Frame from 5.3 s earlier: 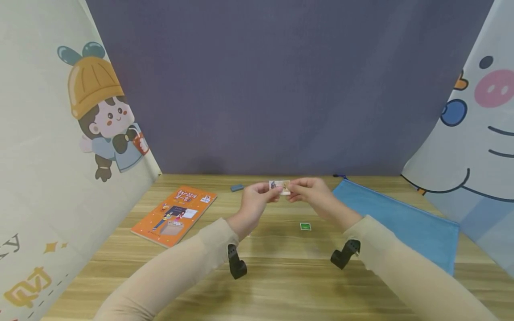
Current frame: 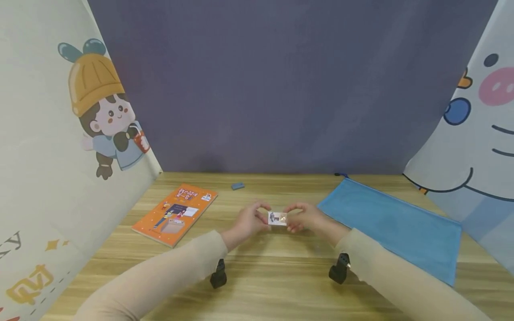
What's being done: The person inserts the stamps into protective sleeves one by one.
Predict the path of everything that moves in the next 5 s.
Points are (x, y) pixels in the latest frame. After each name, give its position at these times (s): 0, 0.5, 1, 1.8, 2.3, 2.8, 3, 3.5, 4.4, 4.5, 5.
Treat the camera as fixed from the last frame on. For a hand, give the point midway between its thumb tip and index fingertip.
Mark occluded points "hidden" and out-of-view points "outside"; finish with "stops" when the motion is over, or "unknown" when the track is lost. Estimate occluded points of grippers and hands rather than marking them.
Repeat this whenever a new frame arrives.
white illustrated stamp: (278, 218) (276, 226) (274, 230) stops
clear protective sleeve: (278, 218) (276, 226) (274, 230) stops
left hand: (272, 221) (271, 230) (269, 233) (270, 233) (269, 233) (286, 234) (294, 239) (310, 252) (316, 259) (316, 259) (317, 255)
right hand: (288, 219) (287, 227) (284, 231) (284, 231) (286, 230) (297, 215) (301, 215) (308, 224) stops

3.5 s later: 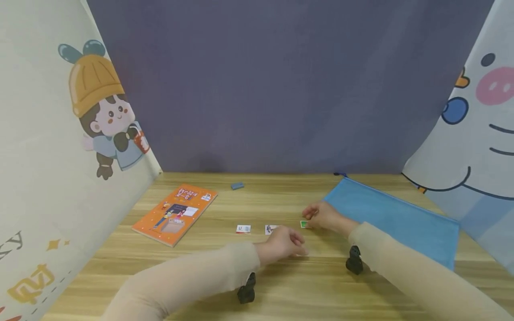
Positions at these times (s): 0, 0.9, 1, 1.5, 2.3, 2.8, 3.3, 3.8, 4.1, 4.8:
green stamp: (305, 224) (306, 223) (306, 223) (307, 221) (309, 209) (310, 197) (307, 188) (302, 179) (299, 181) (298, 186)
clear protective sleeve: (314, 252) (314, 253) (314, 252) (315, 249) (310, 230) (302, 209) (293, 192) (292, 187) stops
left hand: (309, 251) (315, 258) (315, 258) (316, 254) (311, 230) (301, 209) (296, 194) (293, 187) stops
right hand: (307, 223) (308, 226) (308, 226) (309, 224) (310, 210) (311, 198) (309, 189) (304, 180) (302, 182) (300, 187)

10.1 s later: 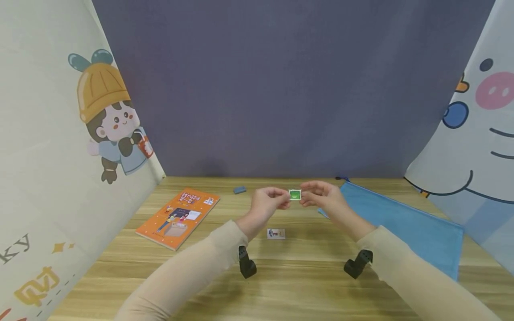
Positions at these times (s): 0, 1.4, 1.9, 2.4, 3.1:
green stamp: (295, 194) (308, 216) (311, 225) (309, 233) (309, 234)
clear protective sleeve: (295, 194) (308, 216) (311, 225) (309, 233) (309, 234)
left hand: (292, 196) (308, 219) (311, 228) (308, 237) (309, 238)
right hand: (304, 190) (317, 212) (318, 222) (318, 233) (317, 235)

